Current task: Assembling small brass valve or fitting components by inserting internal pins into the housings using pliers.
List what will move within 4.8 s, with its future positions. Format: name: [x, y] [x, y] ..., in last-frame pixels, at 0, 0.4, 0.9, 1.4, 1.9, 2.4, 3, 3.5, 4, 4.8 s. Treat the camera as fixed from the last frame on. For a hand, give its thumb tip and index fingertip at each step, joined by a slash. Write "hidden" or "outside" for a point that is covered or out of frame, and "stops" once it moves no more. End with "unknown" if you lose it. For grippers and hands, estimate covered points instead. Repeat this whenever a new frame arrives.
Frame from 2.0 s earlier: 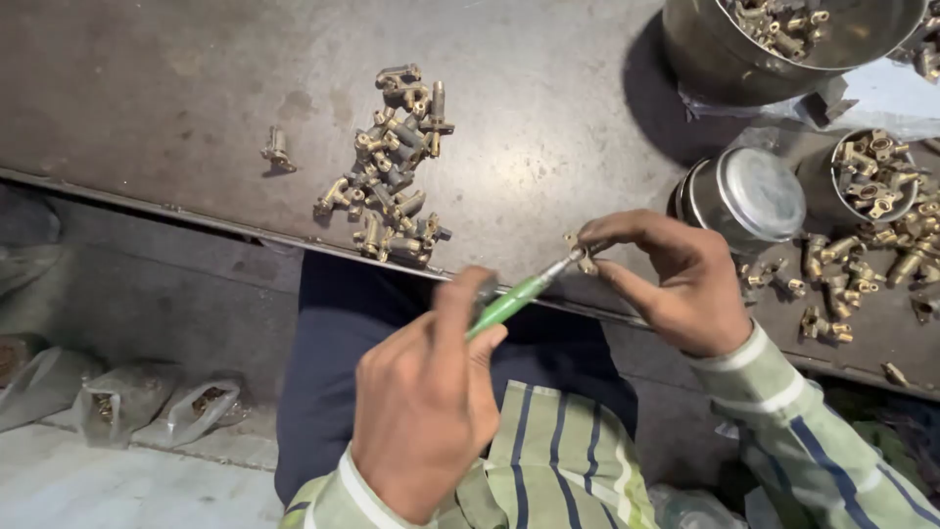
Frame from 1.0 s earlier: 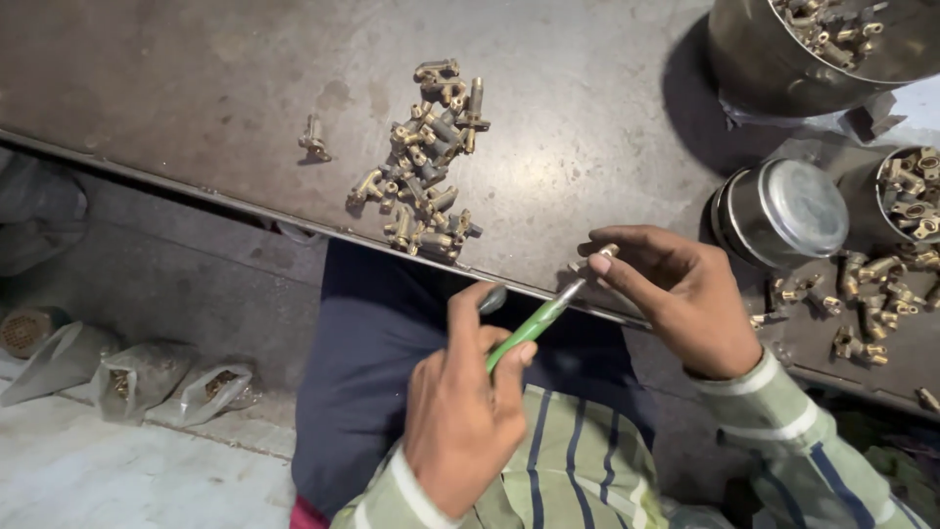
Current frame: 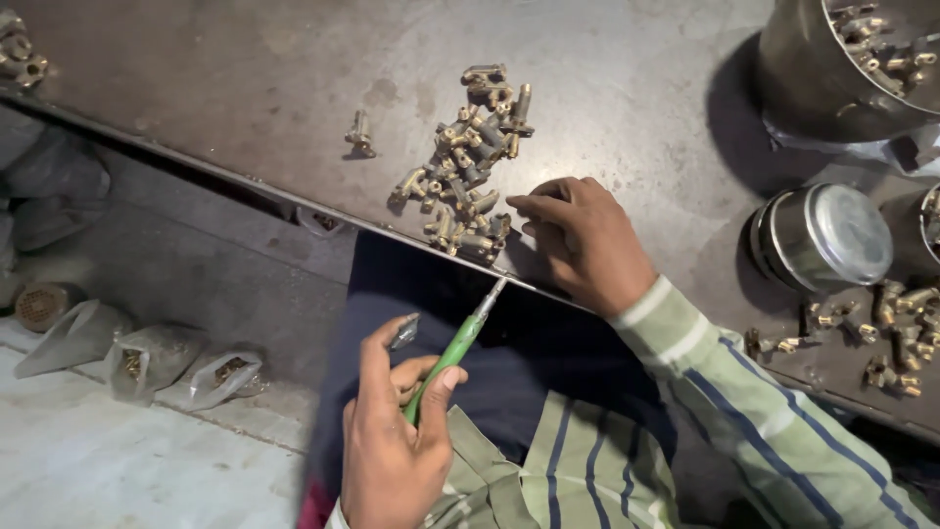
green-handled tool: [460, 344] [441, 344] [399, 351] [516, 323] [532, 345] [517, 361] [535, 351] [613, 389] [720, 468] [724, 477]
brass valve housing: [360, 134] [360, 134] [367, 133] [581, 268] [588, 288] [582, 306] [606, 285] [656, 338] [717, 403] [722, 408]
left hand: [450, 369]/[409, 320] [431, 368]/[389, 325] [390, 379]/[343, 338] [503, 348]/[477, 286] [519, 372]/[503, 315] [507, 385]/[489, 316] [514, 367]/[489, 313] [581, 390]/[565, 308] [573, 405]/[599, 310] [554, 405]/[640, 338]
right hand: [535, 232]/[516, 205] [501, 196]/[498, 179] [371, 145]/[361, 129] [603, 289]/[600, 272] [604, 310]/[602, 295] [593, 339]/[593, 320] [613, 285]/[596, 260] [642, 354]/[610, 325] [676, 407]/[642, 347] [671, 413]/[639, 358]

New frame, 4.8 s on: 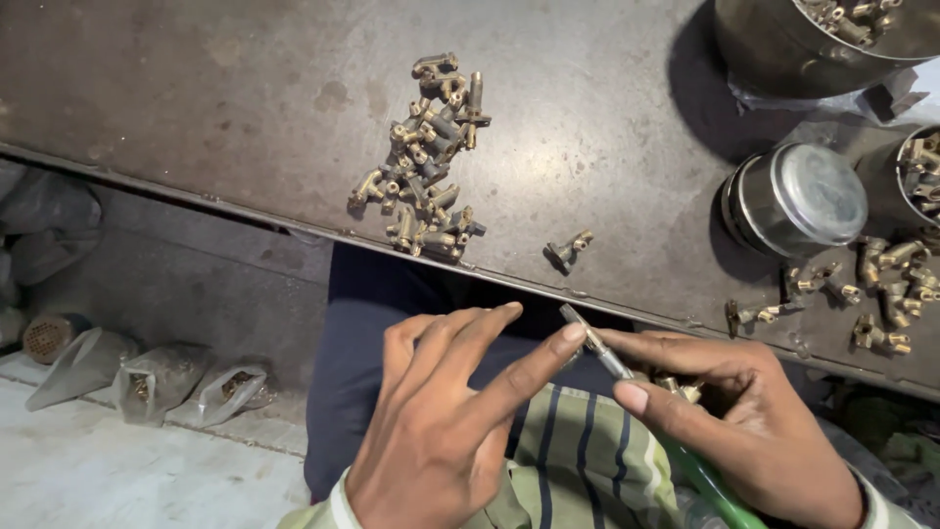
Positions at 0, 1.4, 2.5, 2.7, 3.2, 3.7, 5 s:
green-handled tool: [684, 458] [527, 338] [512, 322] [535, 349] [538, 345] [513, 340] [354, 333]
brass valve housing: [679, 388] [638, 271] [609, 258] [622, 276] [623, 275] [604, 284] hidden
left hand: [502, 404]/[569, 329] [480, 355]/[465, 314] [457, 355]/[462, 345] [487, 376]/[479, 337] [512, 376]/[493, 317] [453, 372]/[465, 347] [350, 381]/[303, 353]
right hand: [627, 398]/[595, 344] [678, 281]/[644, 228] [643, 255]/[620, 256] [647, 275]/[622, 255] [651, 271]/[629, 261] [630, 271]/[601, 267] [280, 108]/[261, 84]

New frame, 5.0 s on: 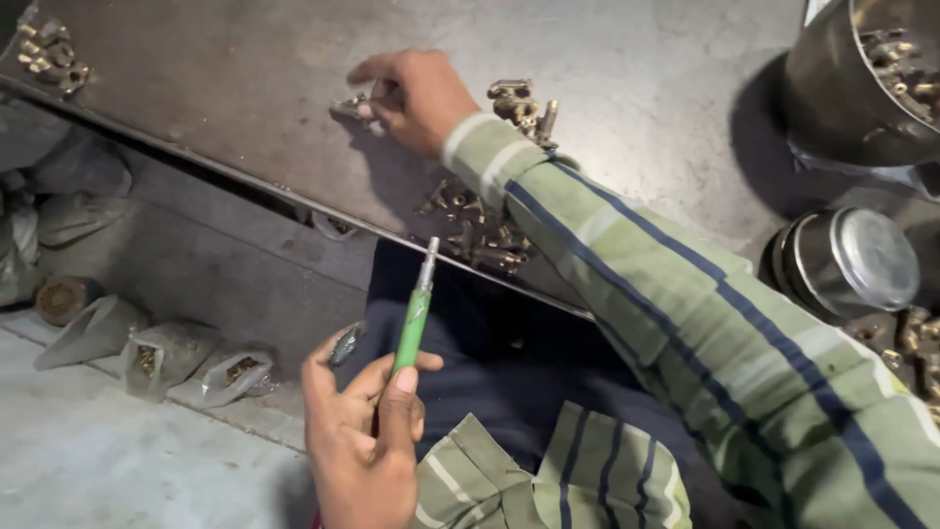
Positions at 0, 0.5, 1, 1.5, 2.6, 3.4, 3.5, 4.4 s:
green-handled tool: [414, 323] [466, 308] [576, 327] [519, 360] [749, 478] [747, 476] [746, 469] [606, 340]
brass valve housing: [354, 110] [580, 187] [618, 283] [593, 309] [757, 404] hidden hidden [714, 288]
left hand: [406, 369]/[363, 335] [450, 339]/[409, 289] [540, 376]/[580, 307] [503, 378]/[489, 329] [581, 389]/[612, 305] [566, 393]/[657, 333] [560, 385]/[647, 318] [567, 362]/[557, 326]
right hand: [368, 101]/[354, 77] [588, 165]/[590, 160] [616, 279]/[617, 272] [688, 266]/[658, 255] [693, 393]/[669, 355] [704, 389]/[658, 363] [713, 380]/[660, 358] [767, 266]/[722, 257]

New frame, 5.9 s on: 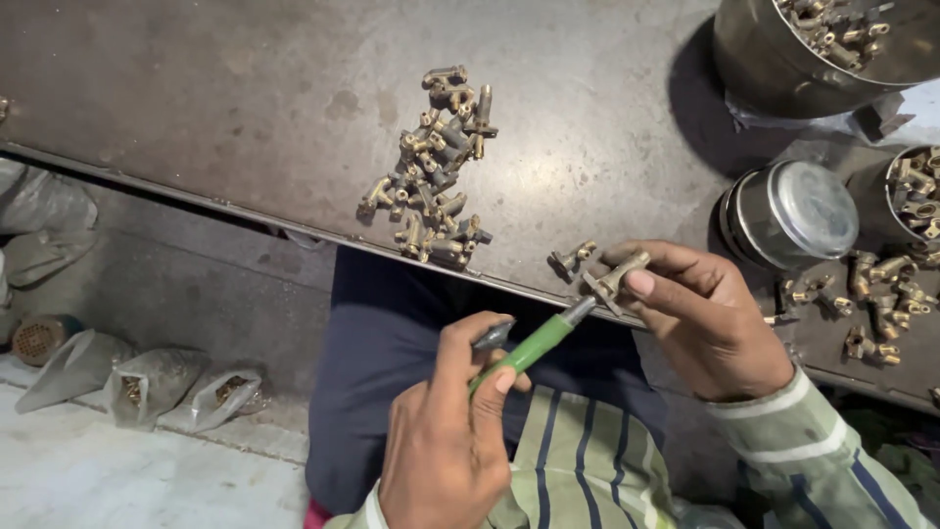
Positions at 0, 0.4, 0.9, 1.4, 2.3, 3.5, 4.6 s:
green-handled tool: [533, 347] [508, 344] [528, 369] [528, 347] [474, 293] [406, 316] [509, 351]
small brass pin: hidden hidden hidden hidden hidden [474, 150] [583, 288]
left hand: [501, 367]/[496, 314] [476, 367]/[463, 338] [498, 385]/[491, 337] [466, 388]/[489, 348] [462, 315]/[430, 244] [395, 344]/[362, 298] [488, 368]/[466, 307]
right hand: [642, 279]/[613, 257] [628, 284]/[603, 280] [642, 287]/[618, 276] [630, 294]/[604, 281] [570, 201]/[572, 189] [478, 154]/[491, 143] [610, 271]/[589, 275]

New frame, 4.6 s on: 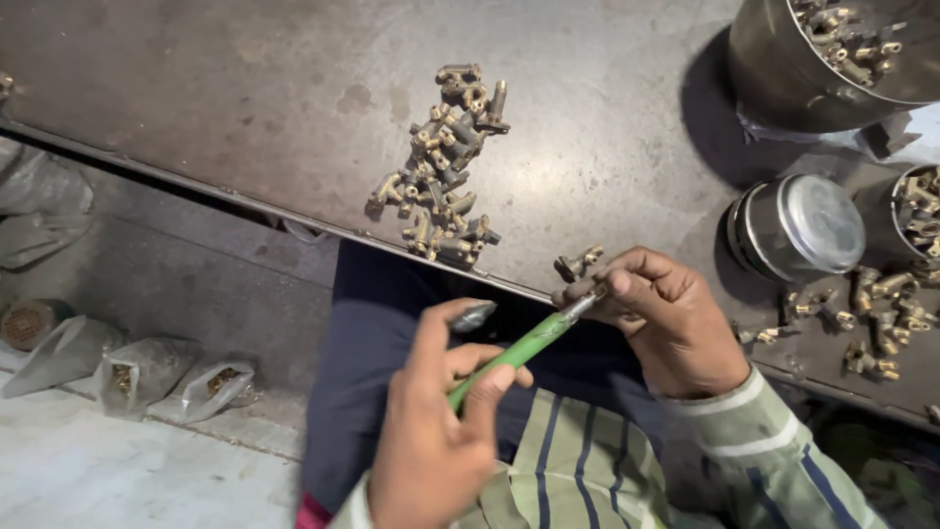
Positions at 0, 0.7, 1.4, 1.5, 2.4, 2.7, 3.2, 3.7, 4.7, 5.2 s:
green-handled tool: [521, 350] [500, 346] [473, 343] [464, 341] [481, 316] [482, 330] [487, 367] [502, 360] [508, 370] [521, 369]
brass valve housing: [577, 264] [582, 282] [603, 255] stops
brass valve housing: [496, 109] [496, 109] [496, 109] [496, 109] [553, 231] [555, 254] [559, 294] [574, 312] [633, 293] [572, 320]
small brass pin: [598, 291] [564, 295] [538, 277] [527, 275] [543, 249] [546, 270] hidden hidden [598, 314] hidden
left hand: [500, 366]/[480, 305] [481, 370]/[469, 318] [452, 359]/[428, 314] [443, 360]/[419, 317] [470, 342]/[451, 284] [472, 349]/[451, 297] [490, 382]/[456, 328] [491, 375]/[477, 334] [504, 381]/[468, 333] [505, 396]/[495, 347]
right hand: [624, 276]/[603, 279] [608, 294]/[587, 268] [617, 271]/[602, 242] [601, 249]/[599, 218] [585, 254]/[580, 239] [578, 287]/[579, 266] [589, 307]/[572, 269] [598, 313]/[585, 267] [679, 263]/[635, 259] [611, 298]/[577, 288]

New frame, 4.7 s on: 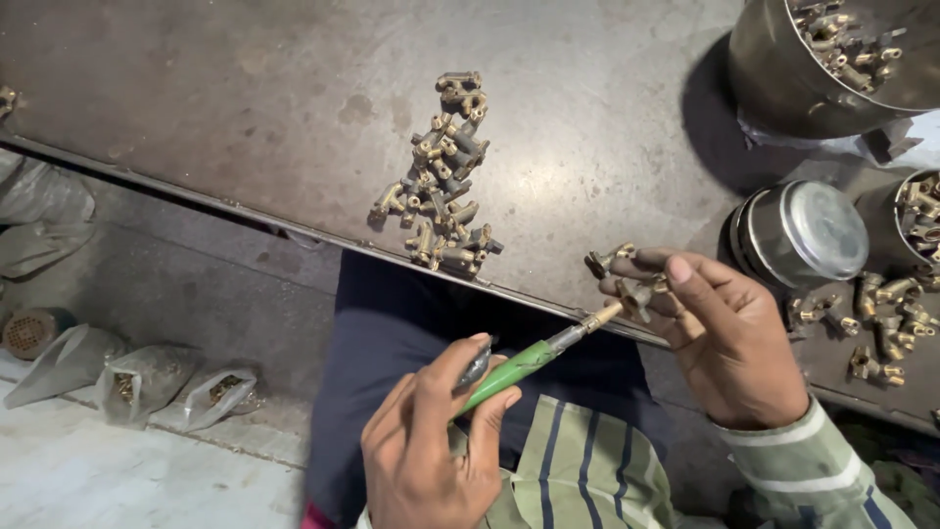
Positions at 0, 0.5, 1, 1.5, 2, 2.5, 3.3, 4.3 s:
green-handled tool: [513, 372] [526, 370] [275, 260] [409, 325] [542, 333] [497, 378] [557, 383] [717, 468]
brass valve housing: [639, 294] [577, 322] [224, 115] hidden hidden hidden hidden hidden
brass valve housing: hidden hidden hidden [529, 223] [600, 283] [577, 319] [619, 418] [712, 400]
left hand: [509, 382]/[473, 335] [509, 397]/[499, 348] [291, 303]/[216, 233] [407, 348]/[362, 295] [496, 379]/[508, 304] [497, 392]/[474, 330] [545, 385]/[526, 317] [510, 383]/[594, 318]
right hand: [683, 262]/[639, 257] [615, 298]/[581, 287] [493, 247]/[493, 218] [548, 218]/[546, 194] [624, 281]/[606, 249] [595, 277]/[571, 259] [598, 354]/[565, 343] [653, 397]/[627, 356]

